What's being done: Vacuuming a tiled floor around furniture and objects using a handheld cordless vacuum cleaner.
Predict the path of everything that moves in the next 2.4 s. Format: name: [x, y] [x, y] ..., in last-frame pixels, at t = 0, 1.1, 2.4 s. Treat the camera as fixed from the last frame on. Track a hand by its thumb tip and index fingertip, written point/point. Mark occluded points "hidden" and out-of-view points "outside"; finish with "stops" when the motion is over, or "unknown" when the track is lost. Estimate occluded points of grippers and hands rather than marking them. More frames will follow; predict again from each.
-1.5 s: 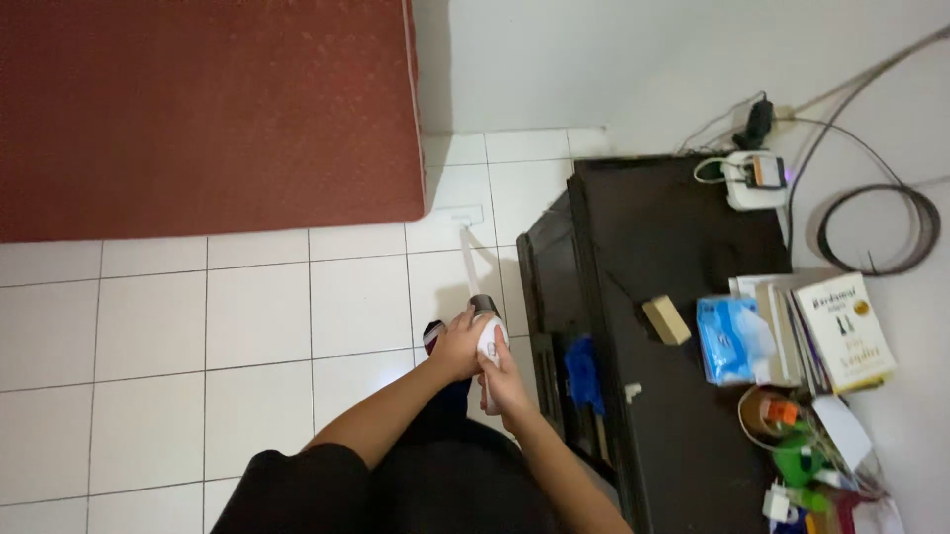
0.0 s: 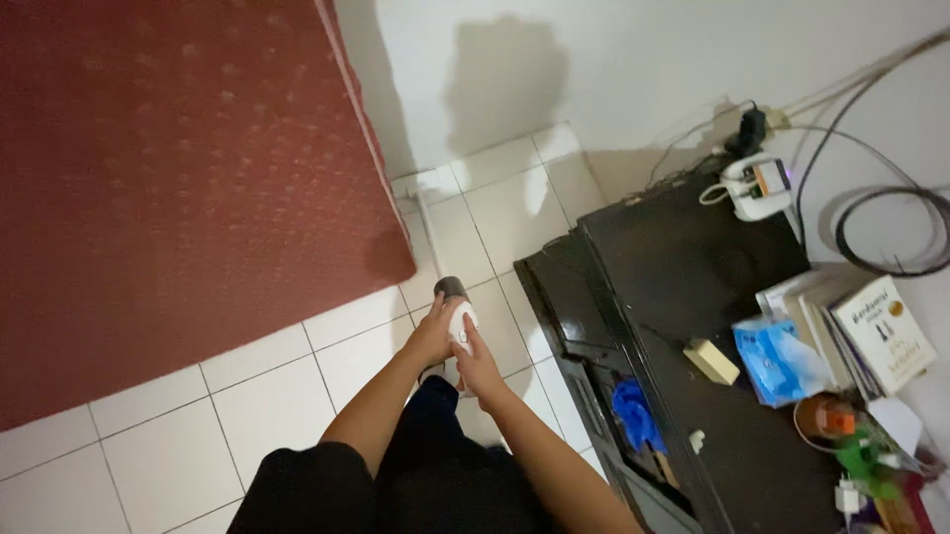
white cordless stick vacuum: [448, 285] [363, 340] [302, 383]
left hand: [462, 345]/[462, 298] [391, 386]/[397, 347] [325, 427]/[341, 396]
right hand: [452, 345]/[464, 313] [391, 376]/[402, 354] [330, 430]/[344, 409]

